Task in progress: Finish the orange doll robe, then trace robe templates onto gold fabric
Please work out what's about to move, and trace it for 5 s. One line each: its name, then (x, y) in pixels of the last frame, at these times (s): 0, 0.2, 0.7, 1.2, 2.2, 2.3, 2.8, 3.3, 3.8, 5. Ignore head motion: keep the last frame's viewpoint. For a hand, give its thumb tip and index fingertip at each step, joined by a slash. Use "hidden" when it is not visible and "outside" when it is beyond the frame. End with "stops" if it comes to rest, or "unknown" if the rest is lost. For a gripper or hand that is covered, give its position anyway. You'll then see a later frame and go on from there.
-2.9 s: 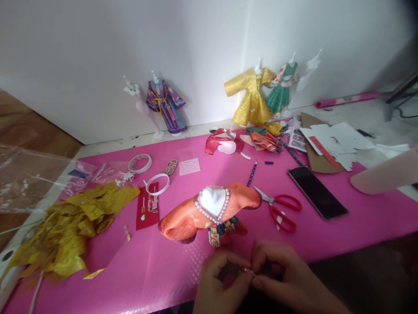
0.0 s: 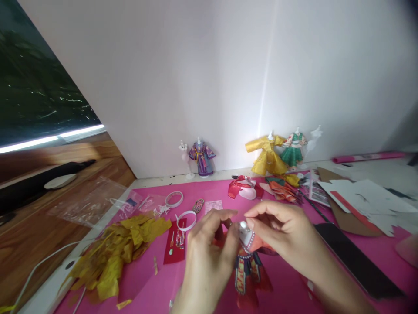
small silver beaded necklace: (242, 223) (243, 225) (243, 231) (242, 233) (245, 241) stops
left hand: (232, 224)/(239, 219) (233, 227)/(238, 220) (236, 231)/(240, 221) (240, 231)/(245, 225) (222, 235)/(227, 222) (224, 240)/(228, 228) (232, 244)/(236, 234) (231, 243)/(236, 232) (234, 240)/(241, 233) (232, 226)/(233, 231)
right hand: (248, 220)/(246, 224) (248, 221)/(247, 226) (250, 222)/(248, 230) (251, 222)/(249, 231) (258, 221)/(254, 228) (261, 228)/(256, 234) (256, 245)/(248, 249) (262, 243)/(256, 248) (254, 229)/(254, 238) (257, 223)/(257, 233)

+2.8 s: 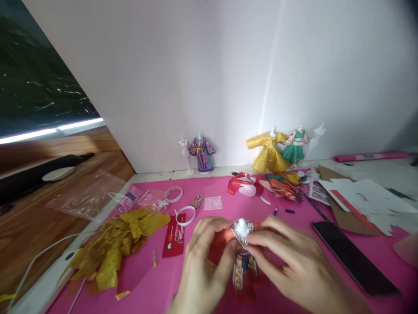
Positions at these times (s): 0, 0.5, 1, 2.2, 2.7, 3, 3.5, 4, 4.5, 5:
left hand: (231, 240)/(235, 230) (230, 239)/(236, 229) (233, 236)/(240, 230) (231, 222)/(233, 227) (231, 217)/(232, 224) (229, 227)/(236, 225) (233, 230)/(239, 227) (232, 232)/(238, 228) (237, 234)/(242, 227) (233, 234)/(238, 225)
right hand: (255, 242)/(247, 245) (262, 240)/(255, 245) (254, 226)/(253, 235) (256, 220)/(256, 230) (256, 217)/(255, 226) (258, 222)/(250, 227) (256, 223)/(252, 232) (255, 225)/(250, 230) (253, 230)/(249, 231) (256, 231)/(249, 228)

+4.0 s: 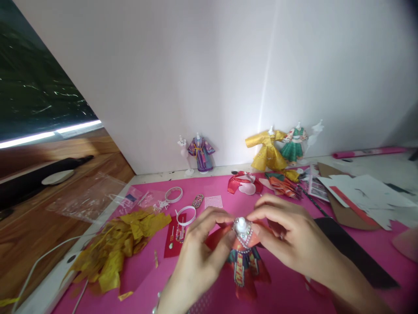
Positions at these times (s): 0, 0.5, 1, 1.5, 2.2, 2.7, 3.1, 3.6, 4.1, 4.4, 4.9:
left hand: (233, 230)/(238, 226) (237, 232)/(242, 226) (233, 232)/(237, 224) (236, 233)/(241, 224) (236, 234)/(239, 223) (237, 232)/(241, 223) (239, 232)/(243, 225) (241, 228)/(242, 222) (244, 227)/(246, 224) (243, 229)/(246, 225) (241, 230)/(244, 225)
right hand: (254, 223)/(250, 228) (253, 228)/(249, 229) (256, 229)/(249, 226) (257, 228)/(250, 228) (253, 226)/(247, 226) (251, 216)/(255, 226) (251, 213)/(255, 222) (250, 216)/(249, 223) (250, 209)/(251, 218) (247, 209)/(249, 218) (247, 214)/(238, 218)

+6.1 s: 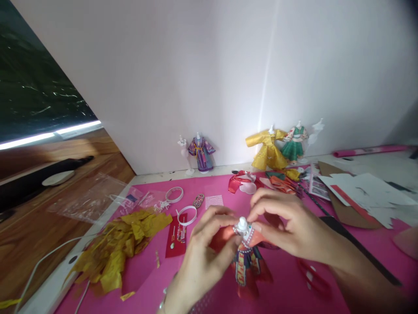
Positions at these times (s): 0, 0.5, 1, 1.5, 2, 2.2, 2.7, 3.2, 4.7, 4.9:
left hand: (239, 238)/(243, 226) (237, 235)/(242, 225) (238, 236)/(242, 223) (239, 234)/(242, 223) (240, 233)/(245, 225) (240, 233)/(245, 225) (241, 233)/(245, 225) (241, 233)/(243, 223) (238, 229)/(241, 225) (239, 230)/(242, 226)
right hand: (254, 222)/(250, 225) (256, 232)/(253, 237) (259, 228)/(253, 228) (259, 229)/(256, 232) (257, 225)/(256, 228) (256, 224)/(255, 227) (258, 225)/(261, 232) (259, 222)/(257, 226) (256, 227)/(256, 230) (256, 225)/(257, 230)

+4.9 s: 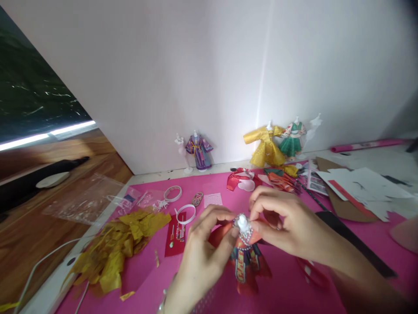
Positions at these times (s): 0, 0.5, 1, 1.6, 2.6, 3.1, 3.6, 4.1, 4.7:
right hand: (254, 223)/(255, 227) (258, 224)/(259, 227) (254, 227)/(254, 226) (256, 228)/(255, 227) (254, 225)/(254, 228) (252, 216)/(256, 226) (253, 215)/(255, 222) (250, 214)/(245, 217) (251, 220)/(249, 227)

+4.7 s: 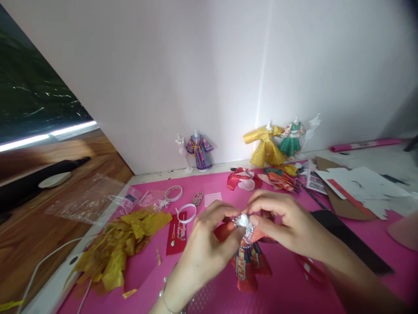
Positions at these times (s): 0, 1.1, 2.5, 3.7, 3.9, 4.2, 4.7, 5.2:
left hand: (241, 227)/(247, 219) (227, 224)/(231, 222) (233, 228)/(236, 221) (229, 224)/(231, 218) (234, 223)/(238, 218) (238, 229)/(239, 216) (230, 227)/(231, 227) (230, 225)/(233, 225)
right hand: (251, 217)/(249, 224) (247, 221)/(247, 223) (249, 222)/(247, 222) (277, 216)/(272, 217) (281, 222)/(276, 223) (282, 228)/(277, 229) (265, 230)/(257, 219) (249, 220)/(242, 215)

